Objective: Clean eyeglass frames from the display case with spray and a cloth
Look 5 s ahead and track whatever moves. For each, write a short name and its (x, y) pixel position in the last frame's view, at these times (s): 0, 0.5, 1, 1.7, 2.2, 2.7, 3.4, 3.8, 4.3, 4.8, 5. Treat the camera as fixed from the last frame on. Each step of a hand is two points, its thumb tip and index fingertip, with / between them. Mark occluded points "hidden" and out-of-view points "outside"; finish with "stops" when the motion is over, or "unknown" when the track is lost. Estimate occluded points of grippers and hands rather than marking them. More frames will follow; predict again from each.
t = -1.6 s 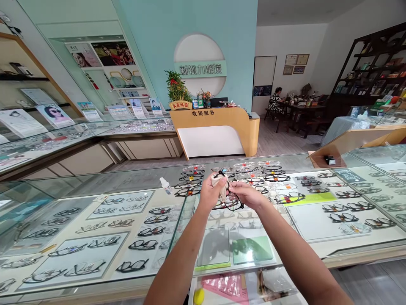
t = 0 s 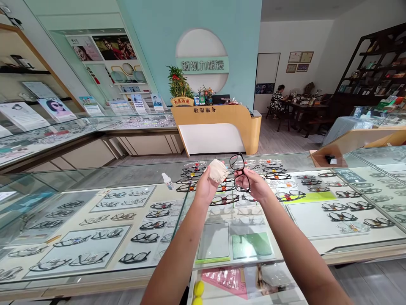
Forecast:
black-framed eyeglasses: (240, 172) (229, 174) (241, 164) (230, 155) (226, 139) (225, 136) (229, 136) (230, 136) (227, 137) stops
beige cleaning cloth: (218, 170) (222, 173) (209, 176) (216, 165) (193, 158) stops
left hand: (212, 164)/(218, 161) (215, 166)/(220, 161) (224, 171)/(213, 182) (240, 165)/(232, 136) (221, 151)/(196, 129) (216, 148)/(195, 129) (217, 149)/(201, 133) (217, 149)/(202, 134) (217, 148)/(200, 132) (216, 149)/(198, 127) (217, 149)/(197, 127)
right hand: (243, 169)/(240, 174) (225, 186)/(226, 188) (242, 168)/(241, 173) (250, 155)/(251, 169) (241, 158)/(253, 127) (240, 151)/(251, 127) (246, 147)/(257, 125) (247, 148)/(257, 125) (244, 150)/(252, 131) (244, 151)/(249, 133) (244, 152)/(249, 133)

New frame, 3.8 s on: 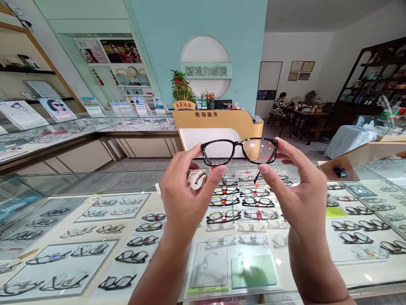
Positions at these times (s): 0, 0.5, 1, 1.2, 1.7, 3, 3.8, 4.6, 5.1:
black-framed eyeglasses: (239, 151) (236, 152) (233, 153) (233, 153) (233, 153) (243, 151) (230, 151) (233, 149) (238, 150)
beige cleaning cloth: (197, 179) (194, 178) (192, 180) (193, 180) (193, 179) (198, 178) (194, 176) (193, 174) (200, 171)
left hand: (222, 167)/(205, 147) (222, 165)/(203, 146) (221, 167)/(199, 140) (222, 167)/(199, 140) (223, 168)/(200, 137) (223, 168)/(204, 145) (222, 164)/(196, 141) (220, 163)/(196, 137) (227, 161)/(205, 139)
right hand: (261, 167)/(274, 139) (258, 169)/(266, 144) (257, 171)/(262, 146) (256, 172)/(262, 147) (255, 171)/(264, 147) (263, 170)/(282, 135) (253, 168)/(257, 146) (254, 167)/(267, 141) (256, 170)/(276, 135)

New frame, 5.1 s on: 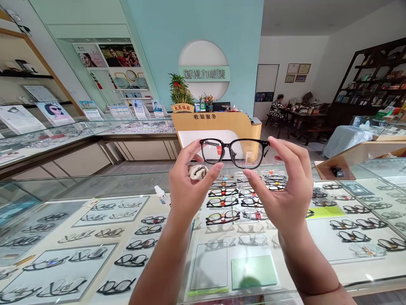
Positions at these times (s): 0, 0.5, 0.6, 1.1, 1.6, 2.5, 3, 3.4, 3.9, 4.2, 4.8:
black-framed eyeglasses: (233, 152) (226, 151) (226, 152) (229, 153) (235, 156) (231, 155) (226, 155) (224, 154) (220, 154) (221, 154) (225, 161)
beige cleaning cloth: (197, 172) (191, 178) (192, 179) (191, 179) (195, 177) (195, 172) (195, 180) (193, 179) (181, 176) (182, 177) (224, 180)
left hand: (223, 163)/(201, 142) (222, 166)/(186, 143) (223, 167)/(185, 143) (224, 168)/(188, 143) (226, 170)/(197, 148) (220, 162)/(202, 143) (223, 168)/(190, 147) (220, 166)/(187, 146) (211, 163)/(187, 140) (211, 163)/(185, 141) (225, 156)/(227, 163)
right hand: (250, 170)/(267, 137) (255, 162)/(261, 136) (258, 160)/(262, 136) (270, 154)/(268, 139) (274, 148)/(270, 147) (266, 152)/(265, 157) (258, 146)/(254, 150) (257, 147)/(253, 152) (256, 150)/(252, 154) (258, 150)/(254, 155) (235, 174)/(229, 170)

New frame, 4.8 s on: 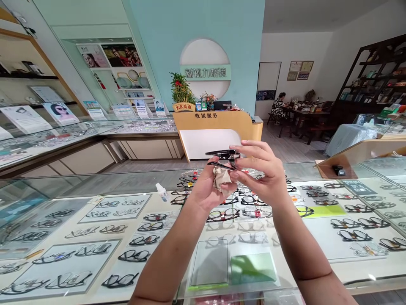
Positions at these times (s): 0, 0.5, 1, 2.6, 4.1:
black-framed eyeglasses: (223, 158) (223, 160) (193, 189) (184, 214) (184, 214)
beige cleaning cloth: (222, 178) (240, 225) (244, 251) (235, 252) (230, 224)
dark round-framed eyeglasses: (181, 201) (181, 201) (181, 201) (181, 201) (245, 196)
left hand: (223, 154)/(225, 160) (244, 221)/(247, 231) (248, 275)/(238, 260) (250, 254)/(244, 243) (241, 219)/(239, 218)
right hand: (232, 171)/(227, 167) (233, 175)/(230, 175) (196, 200)/(201, 195) (186, 201)/(188, 198) (249, 194)/(246, 193)

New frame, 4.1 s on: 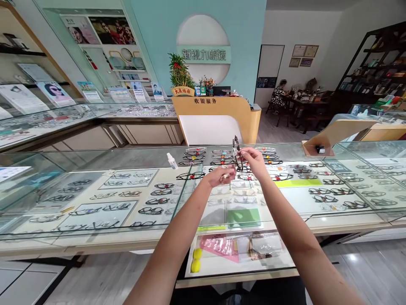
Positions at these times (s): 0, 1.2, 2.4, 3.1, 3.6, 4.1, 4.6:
beige cleaning cloth: (226, 175) (222, 164) (229, 170) (192, 155) (186, 155) (180, 155) (209, 158)
dark round-framed eyeglasses: (237, 152) (233, 162) (243, 155) (255, 152) (254, 152) (253, 153) (249, 154)
small white spray bottle: (172, 161) (172, 161) (172, 161) (172, 161) (172, 161) (181, 150) (219, 156)
left hand: (234, 170)/(233, 174) (233, 162)/(230, 164) (233, 168)/(238, 164) (196, 148)/(178, 146) unknown
right hand: (240, 152)/(239, 154) (234, 161)/(234, 163) (245, 155)/(244, 159) (255, 153)/(254, 155) (255, 154)/(253, 156) (254, 154)/(253, 156) (252, 155)/(249, 157)

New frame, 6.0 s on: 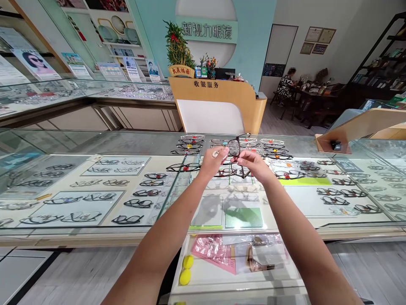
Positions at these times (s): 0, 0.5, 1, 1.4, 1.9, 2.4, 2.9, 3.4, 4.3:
beige cleaning cloth: (216, 153) (224, 160) hidden hidden hidden (210, 152) (227, 154) (226, 152) (234, 153)
dark round-framed eyeglasses: (237, 158) (245, 150) (247, 148) (247, 148) (248, 148) (247, 147) (245, 149) (242, 152) (245, 148)
small white spray bottle: (225, 151) (230, 160) (153, 143) (147, 154) (149, 157) stops
left hand: (229, 146)/(225, 160) (239, 160)/(233, 164) (162, 141)/(157, 140) (156, 155)/(149, 152) (153, 154)/(135, 152) (210, 139)/(207, 143) (229, 147)/(222, 146) (225, 145)/(221, 144) (233, 149)/(228, 152)
right hand: (237, 159)/(240, 160) (247, 150)/(248, 153) (250, 149)/(252, 152) (251, 149)/(252, 152) (251, 149)/(253, 152) (250, 149)/(252, 153) (248, 149)/(250, 153) (246, 153)/(246, 155) (249, 149)/(248, 149)

